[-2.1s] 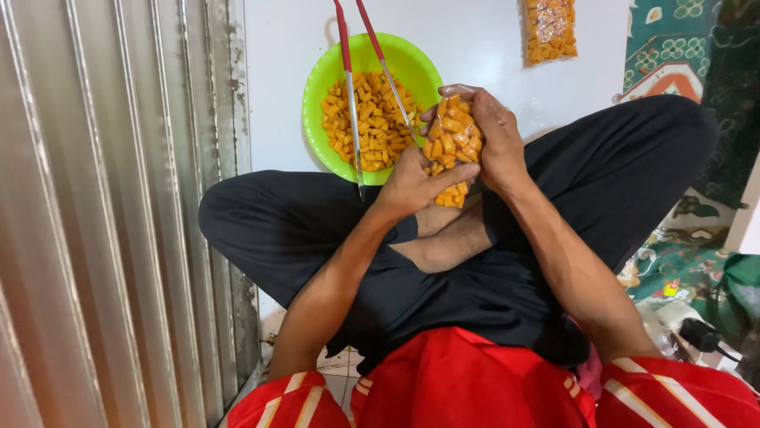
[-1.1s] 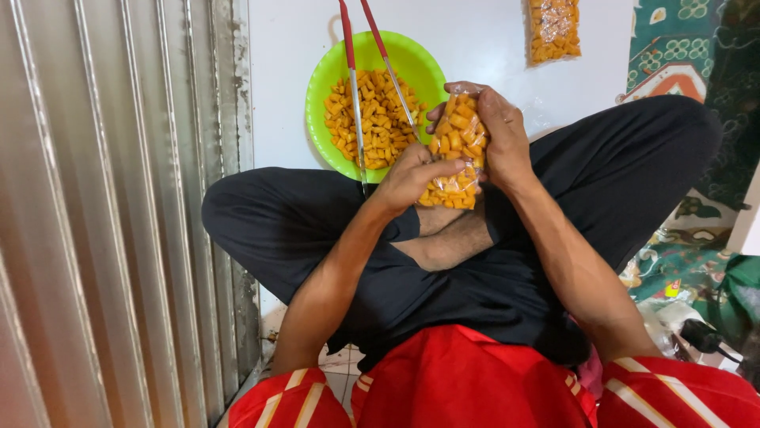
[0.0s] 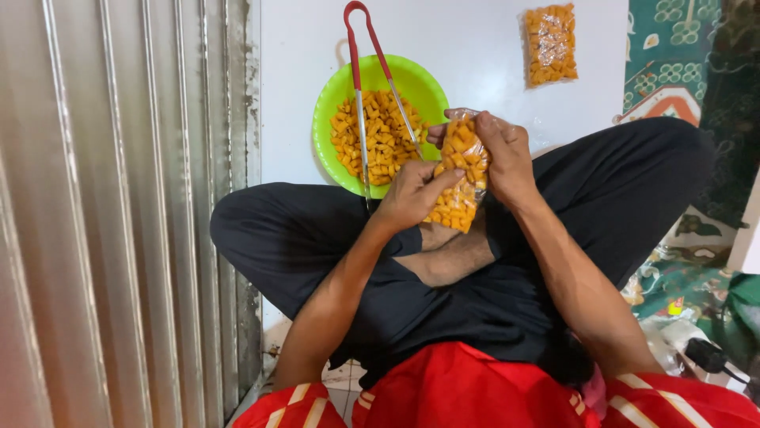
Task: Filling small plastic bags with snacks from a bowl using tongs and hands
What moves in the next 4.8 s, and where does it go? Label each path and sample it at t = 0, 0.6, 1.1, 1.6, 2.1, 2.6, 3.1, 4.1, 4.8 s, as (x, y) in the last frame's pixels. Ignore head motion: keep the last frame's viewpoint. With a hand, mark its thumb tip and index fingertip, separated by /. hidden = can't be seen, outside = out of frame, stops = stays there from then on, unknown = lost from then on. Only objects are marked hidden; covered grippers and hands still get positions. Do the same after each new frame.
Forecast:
left hand: (458, 172)/(437, 202) (455, 177)/(457, 194) (462, 173)/(453, 201) (459, 158)/(437, 194) (455, 164)/(425, 197) (447, 166)/(444, 186) (462, 178)/(458, 188) (467, 184)/(454, 198) (471, 190)/(464, 199)
right hand: (487, 113)/(449, 114) (495, 107)/(456, 111) (496, 108)/(458, 111) (487, 114)/(448, 115) (477, 119)/(442, 121) (482, 118)/(444, 119) (487, 114)/(449, 120) (474, 118)/(440, 121) (462, 116)/(443, 143)

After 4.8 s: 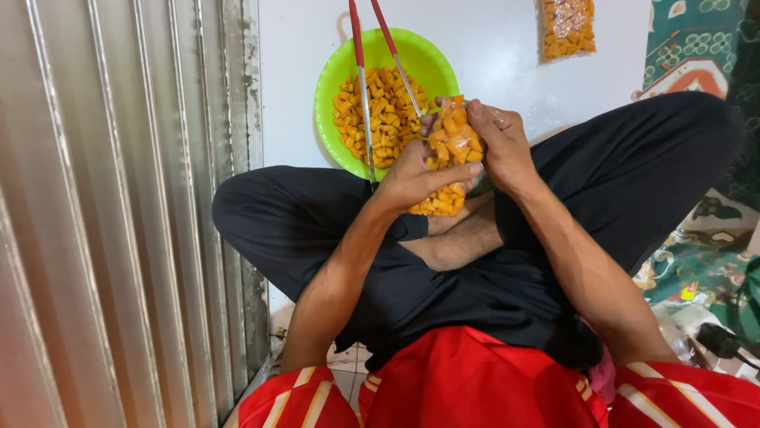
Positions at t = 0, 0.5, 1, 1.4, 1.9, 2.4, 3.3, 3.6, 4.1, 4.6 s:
clear plastic bag of orange snacks: (451, 156) (452, 152) (456, 156) (454, 159) (456, 157) (466, 145) (467, 148) (462, 158) (465, 154) (458, 166)
left hand: (477, 173)/(471, 183) (479, 158)/(453, 182) (482, 160)/(446, 191) (476, 159)/(453, 183) (476, 155)/(455, 184) (463, 166)/(475, 140) (456, 158)/(465, 131) (470, 145)/(435, 178) (466, 157)/(448, 178) (470, 170)/(458, 179)
right hand: (469, 94)/(448, 123) (473, 104)/(442, 106) (471, 106)/(443, 104) (470, 108)/(442, 105) (480, 98)/(448, 98) (506, 103)/(459, 88) (486, 106)/(469, 69) (485, 96)/(453, 103) (478, 95)/(448, 106) (485, 96)/(456, 109)

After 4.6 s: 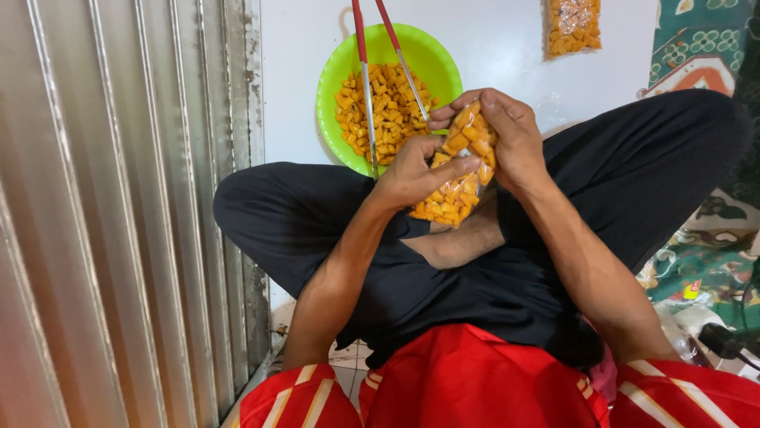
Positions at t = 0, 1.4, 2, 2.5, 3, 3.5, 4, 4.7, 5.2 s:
clear plastic bag of orange snacks: (461, 164) (461, 172) (460, 168) (471, 165) (478, 162) (474, 160) (472, 165) (479, 165) (467, 164)
left hand: (473, 168)/(461, 177) (483, 168)/(483, 152) (473, 173)/(470, 147) (475, 179)/(479, 167) (507, 158)/(475, 193) (498, 149)/(452, 183) (474, 153)/(449, 188) (483, 153)/(485, 177) (479, 170)/(473, 172)
right hand: (489, 93)/(459, 106) (480, 102)/(450, 118) (482, 93)/(449, 126) (506, 84)/(468, 112) (501, 90)/(462, 105) (490, 97)/(452, 113) (491, 96)/(452, 111) (511, 86)/(469, 103) (487, 100)/(447, 112)

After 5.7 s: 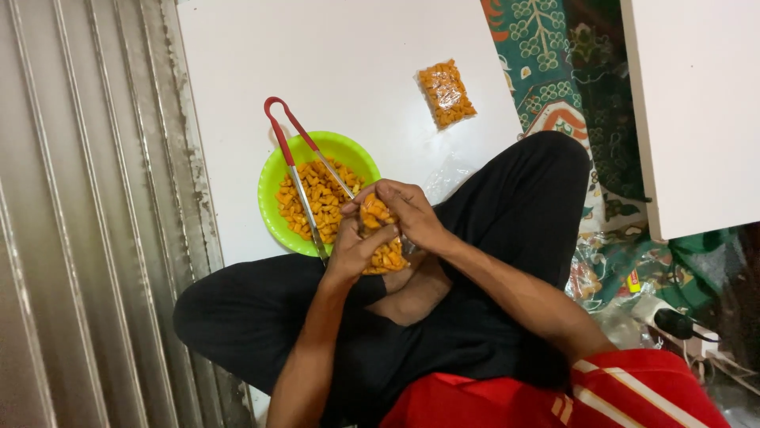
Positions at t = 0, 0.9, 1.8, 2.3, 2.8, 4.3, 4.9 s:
left hand: (396, 234)/(397, 220) (395, 234)/(389, 237) (385, 219)/(380, 240) (388, 230)/(389, 213) (382, 228)/(384, 223) (385, 232)/(387, 216) (392, 243)/(390, 223)
right hand: (376, 181)/(351, 198) (377, 180)/(356, 193) (373, 180)/(353, 194) (379, 189)/(352, 179) (367, 214)/(355, 209) (365, 192)/(351, 193) (354, 204)/(338, 206)

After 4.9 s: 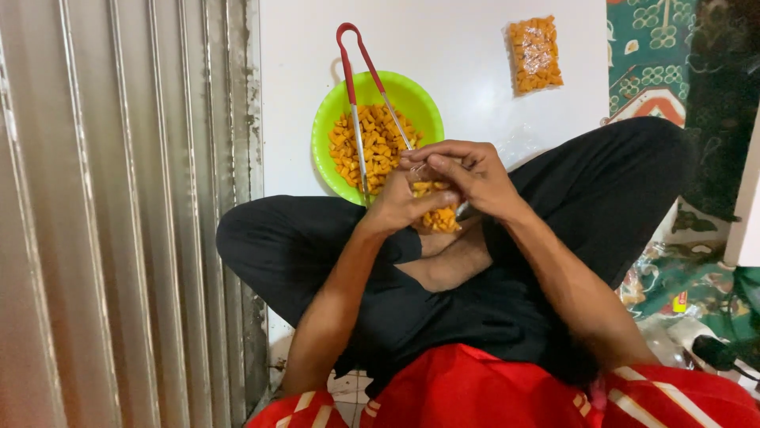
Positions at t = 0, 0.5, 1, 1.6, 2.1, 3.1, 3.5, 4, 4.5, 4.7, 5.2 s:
clear plastic bag of orange snacks: (436, 200) (433, 197) (432, 200) (444, 202) (455, 201) (423, 170) (471, 133) (469, 120) (462, 131) (453, 136) (445, 137)
red-handled metal tongs: (369, 101) (369, 101) (369, 101) (369, 101) (369, 101) (369, 101) (369, 101) (358, 105) (279, 115) (294, 134) (356, 145)
left hand: (451, 207)/(452, 185) (451, 190)/(450, 171) (449, 191)/(453, 182) (450, 181)/(460, 177) (463, 187)/(472, 163) (385, 141)/(414, 130) (366, 124)/(344, 104) (391, 161)/(340, 121) (358, 140)/(308, 105) (370, 144)/(324, 109) (385, 171)/(383, 158)
right hand: (426, 156)/(408, 155) (442, 155)/(415, 147) (444, 152)/(431, 168) (454, 129)/(433, 149) (483, 114)/(458, 140) (448, 158)/(426, 140) (456, 167)/(461, 117) (448, 133)/(472, 100) (445, 138)/(464, 113) (437, 144)/(464, 110) (443, 156)/(458, 125)

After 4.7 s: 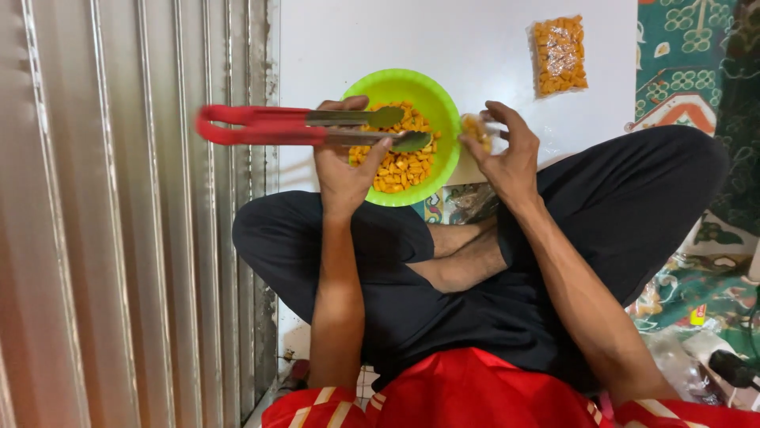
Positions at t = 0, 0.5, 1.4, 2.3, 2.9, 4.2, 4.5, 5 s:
red-handled metal tongs: (313, 126) (375, 137) (372, 136) (378, 140) (368, 139) (368, 180) (399, 188) (365, 147)
left hand: (390, 138)/(345, 101) (403, 164)/(402, 151) (406, 146)/(399, 119) (407, 143)/(402, 131) (400, 143)/(391, 120) (431, 166)/(414, 147) (437, 174)/(434, 150) (414, 164)/(394, 123)
right hand: (459, 139)/(488, 103) (465, 151)/(482, 119) (489, 132)/(493, 126) (464, 148)/(480, 136) (469, 138)/(484, 124) (491, 137)/(489, 122) stops

